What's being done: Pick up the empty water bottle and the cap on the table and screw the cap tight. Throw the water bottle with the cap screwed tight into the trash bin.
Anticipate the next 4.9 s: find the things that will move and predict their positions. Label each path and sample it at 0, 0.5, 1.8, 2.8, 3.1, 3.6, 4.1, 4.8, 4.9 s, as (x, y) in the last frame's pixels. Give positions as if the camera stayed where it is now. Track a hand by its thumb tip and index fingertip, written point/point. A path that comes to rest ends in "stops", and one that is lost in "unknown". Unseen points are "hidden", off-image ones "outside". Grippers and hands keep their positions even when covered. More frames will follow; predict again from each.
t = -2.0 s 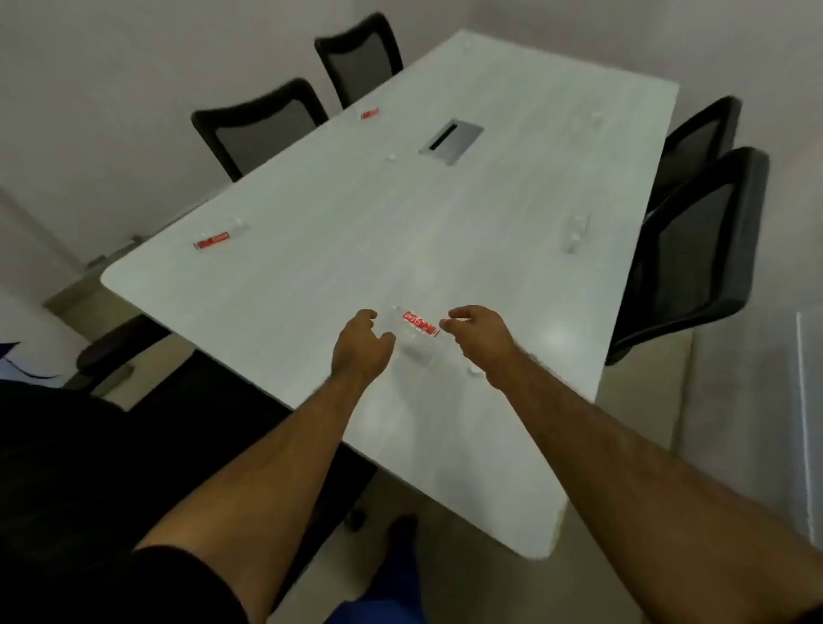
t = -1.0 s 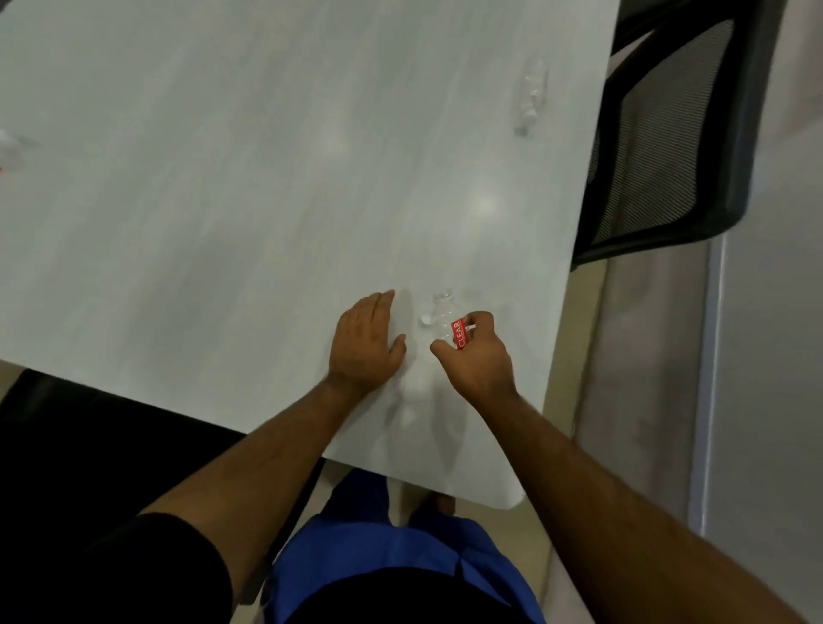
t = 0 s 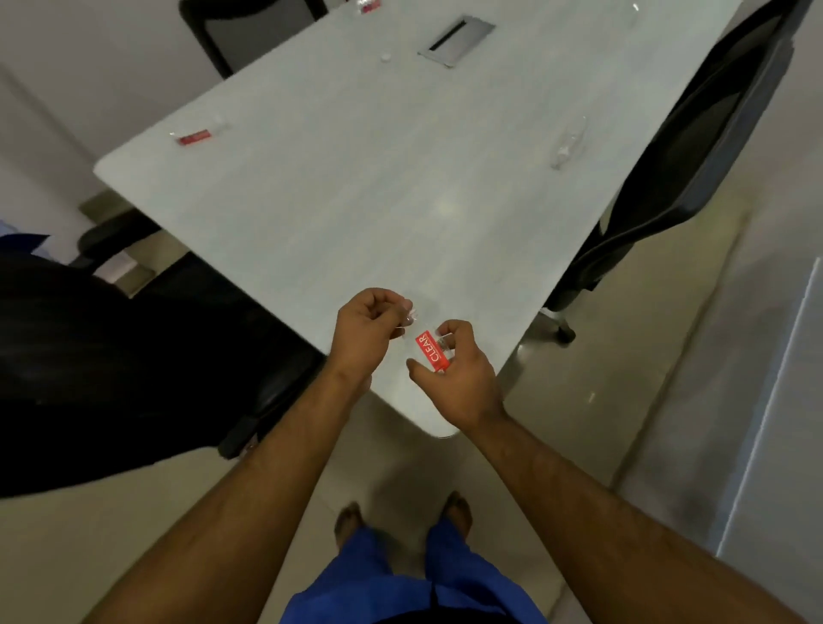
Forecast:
clear plastic bottle with red label: (430, 346) (167, 545) outside outside outside outside (84, 116) outside outside
white bottle cap: (406, 315) (128, 508) outside outside outside (7, 72) (124, 112) outside outside
clear plastic bottle with red label: (197, 133) (197, 133) (197, 133) (197, 133) (197, 133) (197, 133) (200, 120) (56, 170) (13, 183)
left hand: (402, 303)/(403, 302) (90, 529)/(98, 537) outside outside outside outside (164, 104)/(184, 100) (29, 146)/(26, 149) outside
right hand: (403, 358)/(438, 328) (109, 602)/(147, 515) outside outside outside outside (100, 104)/(95, 107) outside outside

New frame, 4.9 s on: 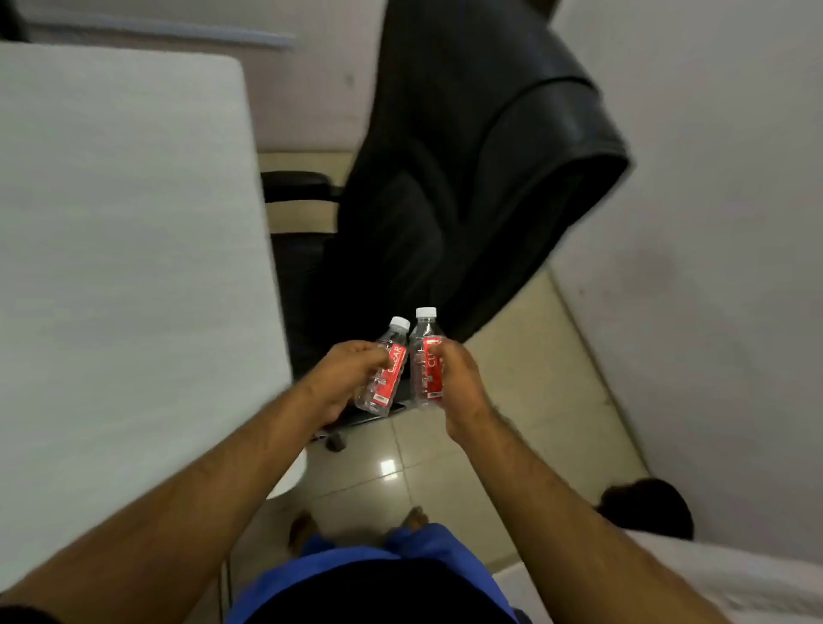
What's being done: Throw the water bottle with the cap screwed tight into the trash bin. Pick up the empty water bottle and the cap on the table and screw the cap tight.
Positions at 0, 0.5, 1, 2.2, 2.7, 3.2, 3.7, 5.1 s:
clear plastic bottle with red label: (427, 362) (623, 419) (738, 432) (727, 516) (681, 511) hidden hidden hidden
white bottle cap: (426, 313) (651, 386) (780, 417) (751, 533) hidden hidden hidden hidden
clear plastic bottle with red label: (385, 369) (575, 396) (710, 392) (740, 503) (689, 510) hidden hidden hidden
left hand: (399, 363)/(404, 364) (588, 394)/(594, 394) (734, 389)/(723, 383) (741, 497)/(746, 500) (684, 497)/(675, 496) (802, 494)/(794, 502) outside outside
right hand: (441, 349)/(430, 354) (636, 407)/(626, 407) (765, 427)/(754, 431) (736, 515)/(726, 518) (670, 507)/(664, 511) (802, 505)/(803, 507) (799, 521)/(804, 520) outside

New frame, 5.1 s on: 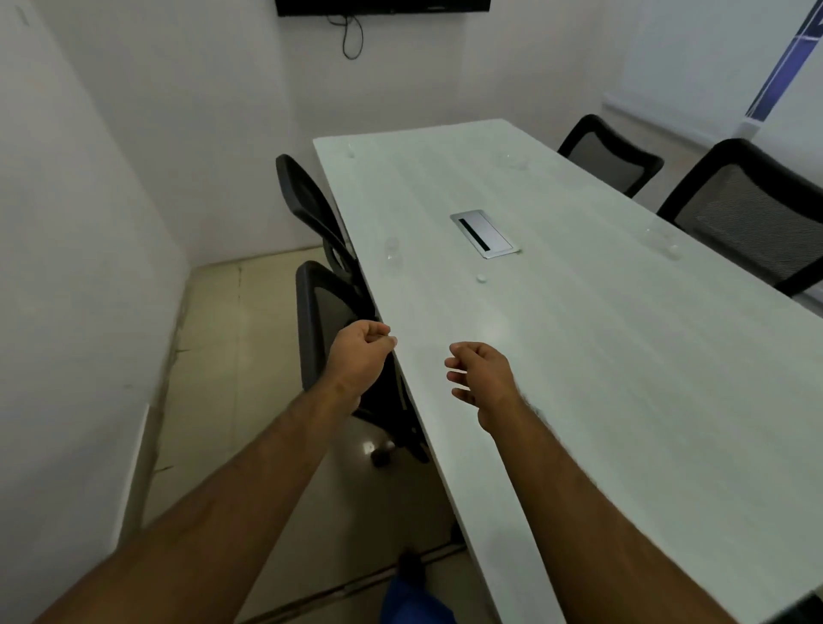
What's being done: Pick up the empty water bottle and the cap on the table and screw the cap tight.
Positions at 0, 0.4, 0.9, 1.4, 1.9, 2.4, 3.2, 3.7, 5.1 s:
clear plastic bottle with red label: (392, 252) (392, 252) (390, 241) (416, 245) (471, 286) (478, 309) (349, 258) (223, 208) (256, 103)
white bottle cap: (481, 278) (481, 278) (481, 278) (481, 278) (481, 278) (434, 264) (341, 237) (236, 191) (268, 100)
left hand: (393, 336)/(390, 332) (375, 250)/(372, 247) (377, 244)/(378, 234) (391, 250)/(387, 238) (473, 278)/(476, 262) (465, 299)/(458, 300) (333, 232)/(344, 229) (219, 187)/(233, 178) (262, 93)/(265, 94)
right hand: (456, 347)/(452, 350) (412, 256)/(413, 261) (384, 243)/(405, 243) (405, 245)/(414, 252) (461, 279)/(469, 293) (468, 302)/(475, 311) (339, 248)/(358, 251) (210, 209)/(215, 199) (249, 93)/(257, 106)

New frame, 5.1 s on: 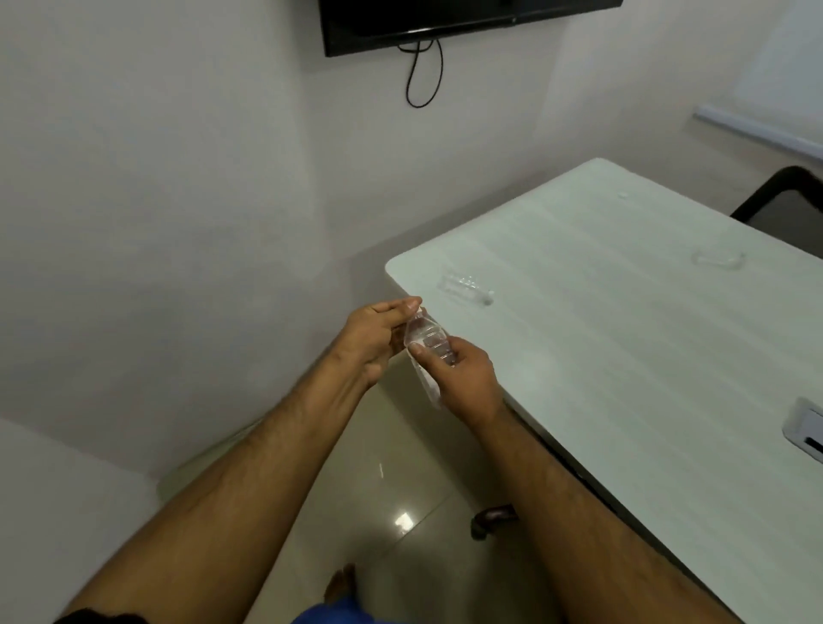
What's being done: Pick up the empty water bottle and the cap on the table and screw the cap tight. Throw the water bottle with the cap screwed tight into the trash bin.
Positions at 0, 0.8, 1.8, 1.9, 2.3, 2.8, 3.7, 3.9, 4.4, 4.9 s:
clear plastic bottle with red label: (430, 350) (500, 294) (724, 489) outside outside hidden hidden hidden hidden hidden
white bottle cap: (417, 308) (507, 266) (807, 485) outside hidden hidden hidden hidden hidden hidden
clear plastic bottle with red label: (467, 288) (475, 293) (707, 446) outside outside hidden hidden hidden hidden hidden
left hand: (416, 305)/(421, 304) (471, 276)/(474, 261) (761, 442)/(749, 462) outside outside unknown
right hand: (416, 335)/(421, 347) (507, 270)/(500, 290) (789, 493)/(776, 515) outside unknown

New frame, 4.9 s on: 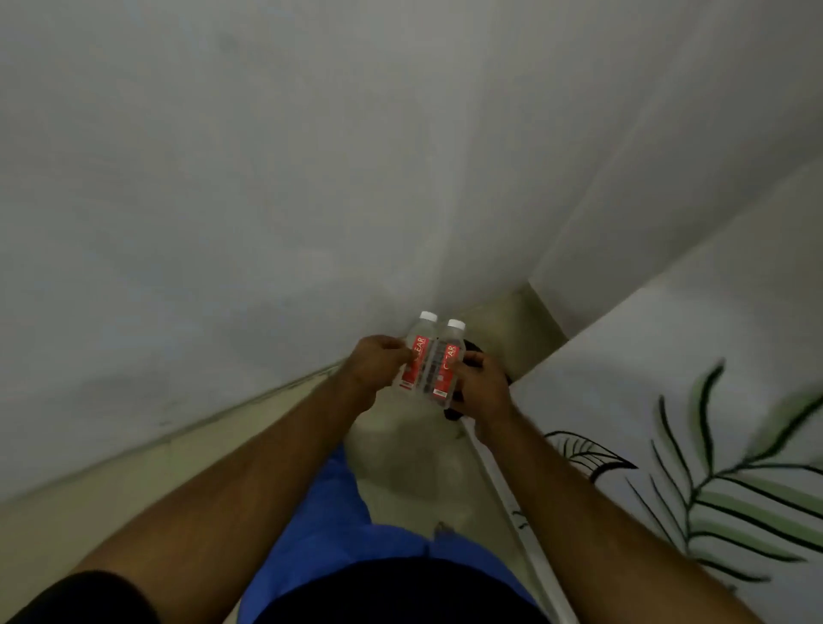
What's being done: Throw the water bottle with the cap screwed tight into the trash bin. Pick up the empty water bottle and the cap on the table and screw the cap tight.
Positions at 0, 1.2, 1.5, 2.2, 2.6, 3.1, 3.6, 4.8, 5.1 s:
clear plastic bottle with red label: (417, 355) (446, 344) hidden hidden hidden hidden hidden hidden hidden
left hand: (413, 354)/(413, 353) (436, 355)/(436, 355) (450, 348)/(453, 349) outside unknown
right hand: (444, 358)/(450, 358) (452, 367)/(450, 361) (464, 366)/(465, 362) outside unknown

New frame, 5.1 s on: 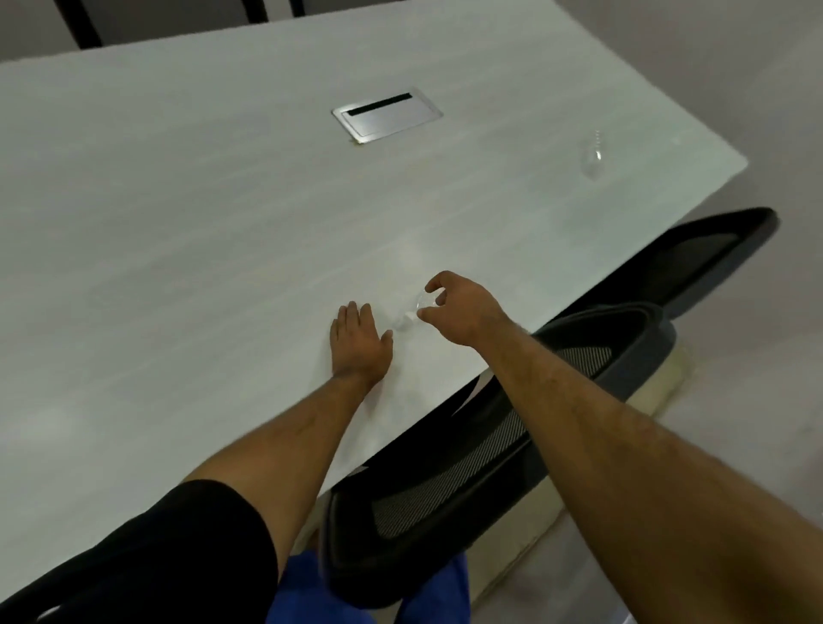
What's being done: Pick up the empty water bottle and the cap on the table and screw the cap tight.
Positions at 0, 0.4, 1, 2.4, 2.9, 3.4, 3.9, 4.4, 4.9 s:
clear plastic bottle with red label: (422, 306) (418, 300) (447, 284) (609, 204) stops
clear plastic bottle with red label: (594, 153) (594, 153) (594, 153) (594, 153) (597, 164) (693, 124) (703, 128) (709, 118) (717, 120)
white bottle cap: (676, 140) (676, 140) (676, 140) (676, 140) (676, 140) (676, 140) (686, 125) (697, 109) (698, 112)
left hand: (387, 329)/(364, 306) (389, 326)/(362, 308) (406, 310)/(384, 300) (582, 208)/(560, 207) (578, 206)/(560, 200) (665, 132)/(648, 130) (686, 141)/(671, 140) (700, 102)/(692, 106) (702, 103)/(694, 114)
right hand: (421, 309)/(429, 288) (427, 306)/(407, 280) (464, 283)/(454, 261) (628, 163)/(612, 159) (612, 161)/(601, 161) (699, 119)/(691, 122) (706, 124)/(699, 125) (715, 114)/(700, 114) (724, 122)/(708, 107)

